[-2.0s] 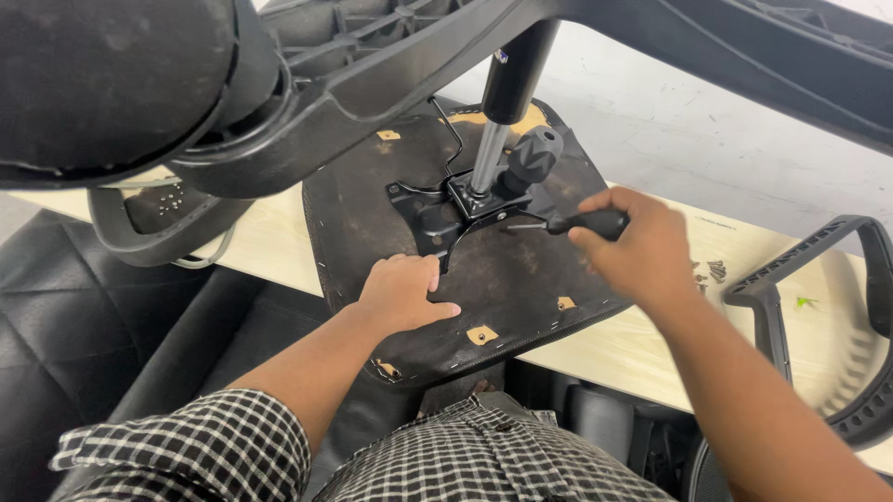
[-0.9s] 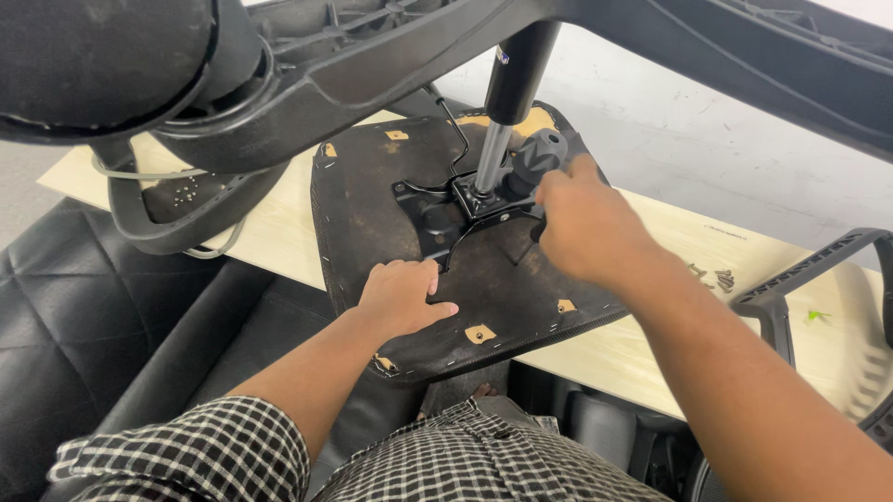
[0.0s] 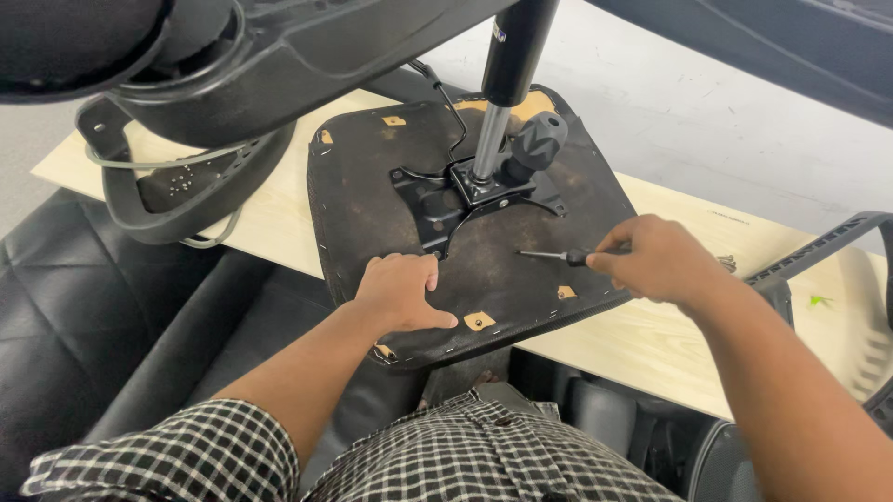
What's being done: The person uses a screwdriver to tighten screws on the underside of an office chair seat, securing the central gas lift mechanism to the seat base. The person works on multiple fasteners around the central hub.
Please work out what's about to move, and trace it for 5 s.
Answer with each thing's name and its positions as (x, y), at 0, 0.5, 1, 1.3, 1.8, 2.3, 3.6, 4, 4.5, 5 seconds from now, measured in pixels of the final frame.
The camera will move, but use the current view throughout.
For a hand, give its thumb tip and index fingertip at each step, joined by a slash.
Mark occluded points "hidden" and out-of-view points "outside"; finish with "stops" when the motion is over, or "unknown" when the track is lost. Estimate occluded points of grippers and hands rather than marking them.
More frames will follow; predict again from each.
black-handled screwdriver: (576, 258) (564, 285) (553, 297) (548, 299) (528, 262) (546, 301) (529, 270) (548, 303) (550, 317) (525, 264)
left hand: (448, 325)/(423, 293) (442, 320)/(427, 276) (430, 329)/(424, 284) (439, 347)/(423, 286) (439, 360)/(425, 284) (440, 362)/(423, 289) (445, 364)/(425, 284) stops
right hand: (596, 262)/(605, 266) (571, 300)/(561, 277) (557, 313)/(546, 286) (550, 312)/(541, 283) (529, 275)/(520, 248) (553, 317)/(542, 288) (534, 287)/(524, 260) (560, 323)/(547, 296) (559, 335)/(546, 303) (529, 279)/(520, 251)

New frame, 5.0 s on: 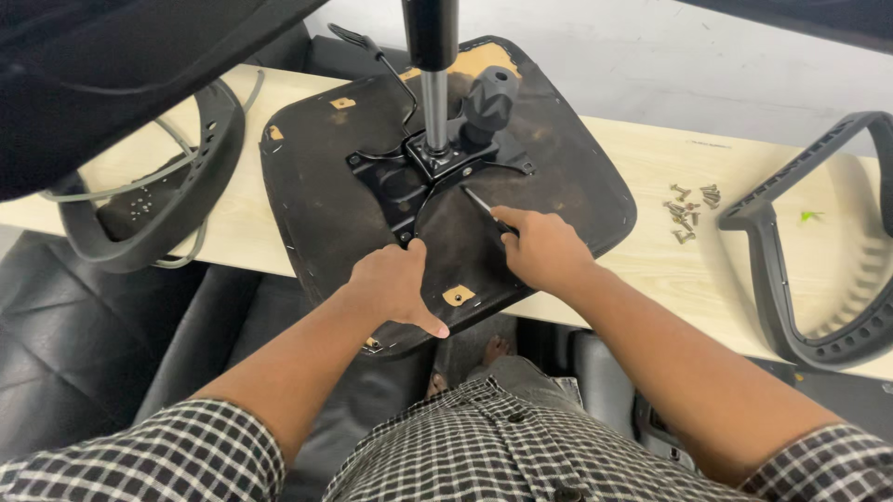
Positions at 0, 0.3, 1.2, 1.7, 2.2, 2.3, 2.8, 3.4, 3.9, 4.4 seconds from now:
black-handled screwdriver: (502, 224) (512, 238) (523, 262) (513, 244) (532, 274) (524, 263) (501, 226) (524, 257) (530, 267) (509, 248)
right hand: (508, 239)/(496, 213) (521, 254)/(506, 226) (532, 282)/(517, 248) (520, 258)/(504, 228) (549, 305)/(532, 266) (540, 292)/(526, 253) (513, 252)/(499, 219) (539, 280)/(521, 249) (550, 297)/(536, 260) (513, 264)/(495, 224)

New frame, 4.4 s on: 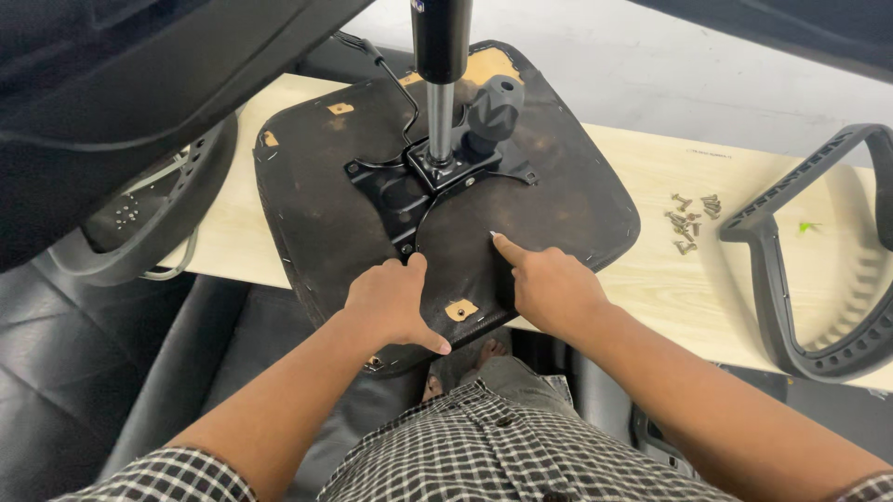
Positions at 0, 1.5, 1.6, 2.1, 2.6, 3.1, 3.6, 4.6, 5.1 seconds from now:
black-handled screwdriver: (513, 258) (512, 249) (513, 247) (513, 235) (537, 228) (541, 193) (547, 206) (521, 240) (551, 237)
left hand: (442, 355)/(410, 276) (444, 353)/(412, 274) (443, 354)/(410, 278) (445, 354)/(412, 275) (445, 351)/(412, 272) (446, 350)/(412, 267) (438, 297)/(401, 256) (443, 239)/(436, 268) (432, 289)/(431, 236)
right hand: (518, 275)/(499, 234) (513, 273)/(520, 239) (516, 271)/(522, 235) (516, 259)/(519, 227) (552, 241)/(550, 224) (542, 186)/(563, 134) (549, 194)/(566, 159) (596, 227)/(582, 229) (623, 244)/(602, 244)

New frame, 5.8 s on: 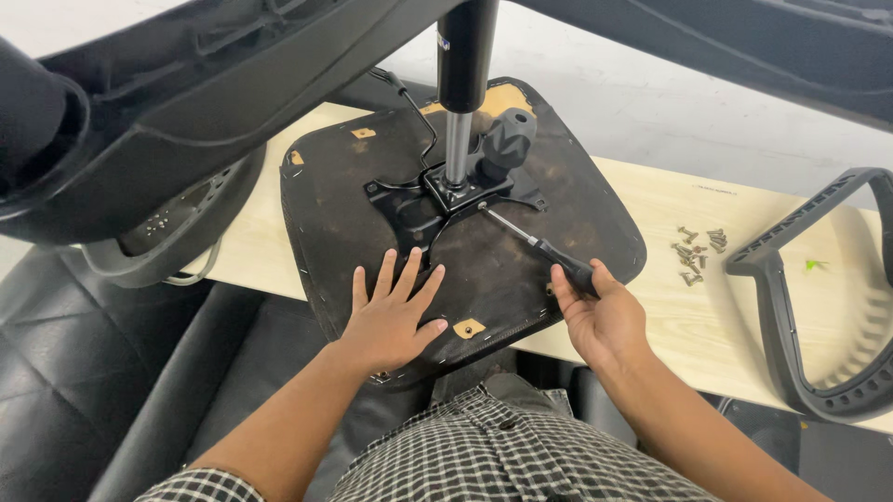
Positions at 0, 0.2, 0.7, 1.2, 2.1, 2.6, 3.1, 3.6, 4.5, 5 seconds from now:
black-handled screwdriver: (543, 248) (536, 254) (530, 251) (521, 254) (538, 248) (527, 259) (524, 253) (526, 257) (522, 249) (533, 248)
left hand: (442, 325)/(438, 270) (441, 326)/(435, 266) (448, 338)/(430, 267) (456, 342)/(435, 270) (458, 251)/(460, 266) (525, 242)/(517, 261) (520, 231)/(520, 252) (516, 239)/(512, 255) (503, 225)/(487, 223) (514, 260)/(528, 239)
right hand: (601, 265)/(587, 262) (588, 271)/(557, 288) (538, 275)/(542, 254) (518, 268)/(534, 273) (550, 246)/(560, 248) (539, 253)/(532, 279) (540, 256)/(544, 278) (529, 268)/(548, 267) (549, 244)/(535, 279) (534, 272)/(545, 247)

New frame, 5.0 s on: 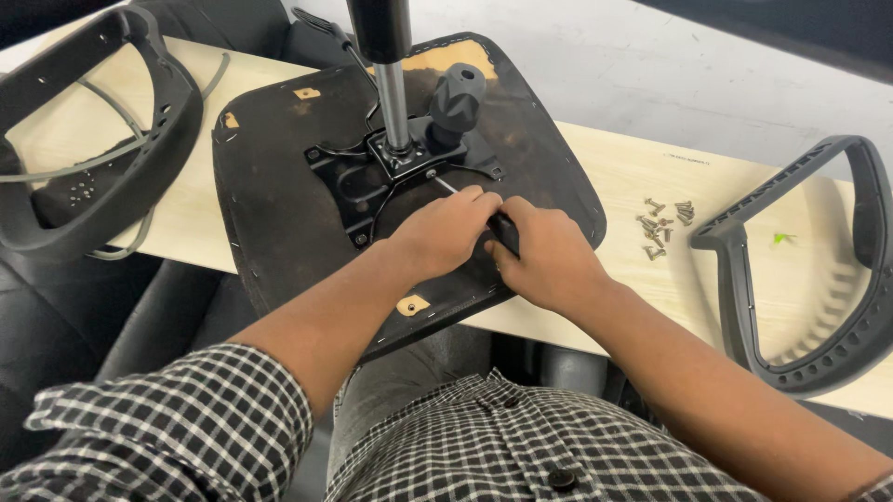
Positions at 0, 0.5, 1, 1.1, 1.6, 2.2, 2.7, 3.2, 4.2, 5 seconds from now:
black-handled screwdriver: (493, 220) (497, 215) (485, 223) (482, 211) (486, 212) (495, 204) (493, 206) (482, 209) (490, 218) (515, 185)
left hand: (475, 233)/(490, 211) (479, 228)/(491, 204) (478, 235)/(487, 208) (476, 221)/(491, 202) (482, 184)/(483, 205) (490, 182)/(481, 196) (487, 183)/(482, 199) (485, 186)/(480, 201) (484, 189)/(474, 198) (403, 230)/(378, 211)
right hand: (491, 245)/(503, 219) (501, 202)/(498, 223) (474, 238)/(483, 204) (494, 222)/(501, 216) (494, 225)/(512, 187) (511, 218)/(526, 203) (523, 197)/(513, 208) (472, 227)/(496, 201) (495, 264)/(507, 217) (555, 201)/(555, 177)

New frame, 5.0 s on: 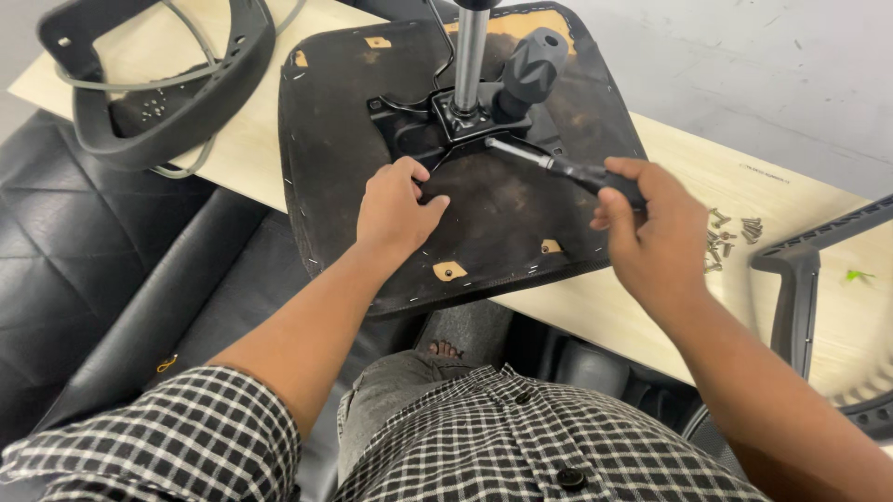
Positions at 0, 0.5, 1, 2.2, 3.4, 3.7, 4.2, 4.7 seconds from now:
black-handled screwdriver: (569, 170) (572, 157) (577, 178) (553, 174) (489, 108) (481, 114) (471, 111) (467, 116)
left hand: (444, 203)/(422, 182) (424, 233)/(418, 195) (428, 227)/(416, 196) (440, 171)/(419, 108) (458, 146)/(453, 137) (456, 150)/(450, 144) (445, 149)/(452, 139) (449, 177)/(458, 137)
right hand: (609, 191)/(612, 166) (610, 173)/(614, 147) (622, 183)/(620, 166) (605, 182)/(597, 165) (512, 94)/(511, 57) (491, 89)/(511, 64) (511, 112)/(498, 59) (510, 114)/(493, 80)

